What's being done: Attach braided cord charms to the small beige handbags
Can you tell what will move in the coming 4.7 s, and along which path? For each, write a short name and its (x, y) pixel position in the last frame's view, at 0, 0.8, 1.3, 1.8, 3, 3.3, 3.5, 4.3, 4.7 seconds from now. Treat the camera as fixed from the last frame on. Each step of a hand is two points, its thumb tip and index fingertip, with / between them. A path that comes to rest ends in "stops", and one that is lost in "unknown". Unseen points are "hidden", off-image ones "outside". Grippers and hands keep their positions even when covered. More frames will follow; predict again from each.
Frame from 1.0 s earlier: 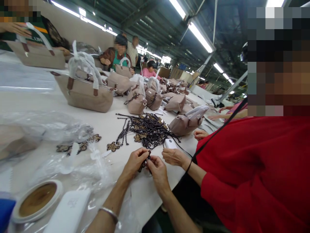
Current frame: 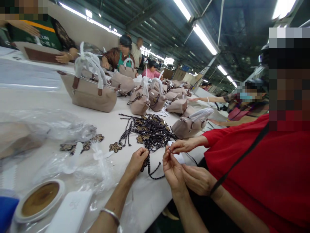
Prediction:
black braided cord charm with leopard flower: (147, 166) (146, 172) (147, 173) (149, 172) (149, 176) (149, 177) (149, 177) (149, 174) (159, 178)
small silver ring clasp: (169, 149) (154, 157) (154, 156) (155, 155) (157, 161) (158, 161) (158, 161) (158, 157) (162, 159)
left hand: (151, 151)/(148, 155) (153, 156)/(152, 157) (153, 155)/(150, 158) (153, 155)/(151, 158) (157, 161)/(159, 159) (157, 163)/(156, 163) (157, 163)/(156, 163) (153, 160)/(152, 153) (159, 183)/(163, 178)
right hand: (170, 153)/(171, 147) (152, 157)/(154, 161) (155, 159)/(154, 158) (157, 155)/(158, 151) (160, 161)/(160, 163) (160, 163)/(159, 165) (160, 163)/(159, 165) (159, 159)/(160, 161) (162, 160)/(162, 160)

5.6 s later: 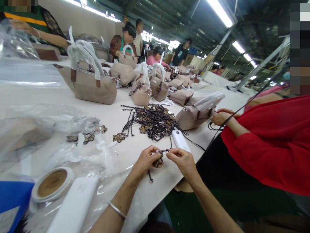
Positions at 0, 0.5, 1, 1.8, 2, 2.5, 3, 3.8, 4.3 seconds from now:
black braided cord charm with leopard flower: (157, 161) (155, 162) (155, 162) (155, 154) (155, 154) (156, 154) (156, 154) (160, 156) (157, 152)
left hand: (163, 154)/(160, 153) (164, 155)/(162, 151) (162, 154)/(162, 152) (158, 155)/(159, 153) (158, 155)/(159, 152) (158, 155)/(159, 152) (158, 154)/(159, 153) (162, 154)/(164, 155) (160, 147)/(159, 152)
right hand: (167, 153)/(168, 153) (165, 153)/(166, 155) (164, 154)/(164, 155) (163, 154)/(163, 156) (164, 154)/(164, 156) (164, 154)/(163, 156) (162, 154)/(162, 156) (168, 149)/(168, 155) (164, 145)/(164, 149)

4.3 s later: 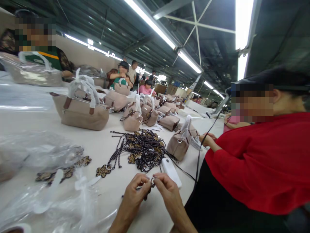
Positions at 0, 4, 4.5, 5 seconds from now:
small silver ring clasp: (154, 182) hidden hidden (139, 179)
left hand: (151, 181)/(150, 188) (94, 111)/(95, 104) (106, 111)/(99, 111) (121, 174)/(126, 173)

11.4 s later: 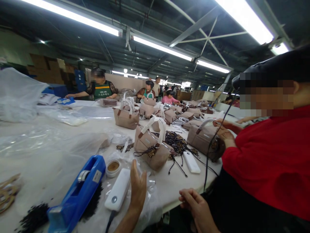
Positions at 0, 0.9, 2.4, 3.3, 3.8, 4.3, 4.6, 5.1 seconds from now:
small beige handbag with white-wrapped handles: (153, 149) (153, 149) (170, 156) (169, 151) stops
black braided cord charm with leopard flower: (151, 151) (151, 151) (169, 164) (167, 165) (173, 164) (173, 166) stops
left hand: (145, 169)/(138, 161) (167, 179)/(168, 188) (172, 168)/(173, 163) (171, 163)/(173, 168) (171, 165)/(172, 163) (170, 161)/(171, 162) (169, 164)/(171, 165) (170, 167)/(174, 163)
right hand: (182, 191)/(181, 197) (175, 188)/(174, 186) (191, 167)/(192, 170) (177, 169)/(176, 171) (180, 168)/(177, 172) (181, 165)/(178, 168) stops

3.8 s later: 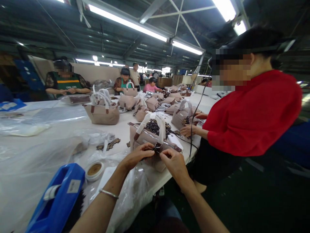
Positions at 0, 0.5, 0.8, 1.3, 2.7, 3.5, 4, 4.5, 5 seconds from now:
right hand: (162, 154)/(160, 157) (163, 150)/(161, 154) (163, 151)/(161, 154) (163, 150)/(162, 154) (163, 150)/(159, 148) (162, 151)/(160, 153) (162, 151)/(161, 155) stops

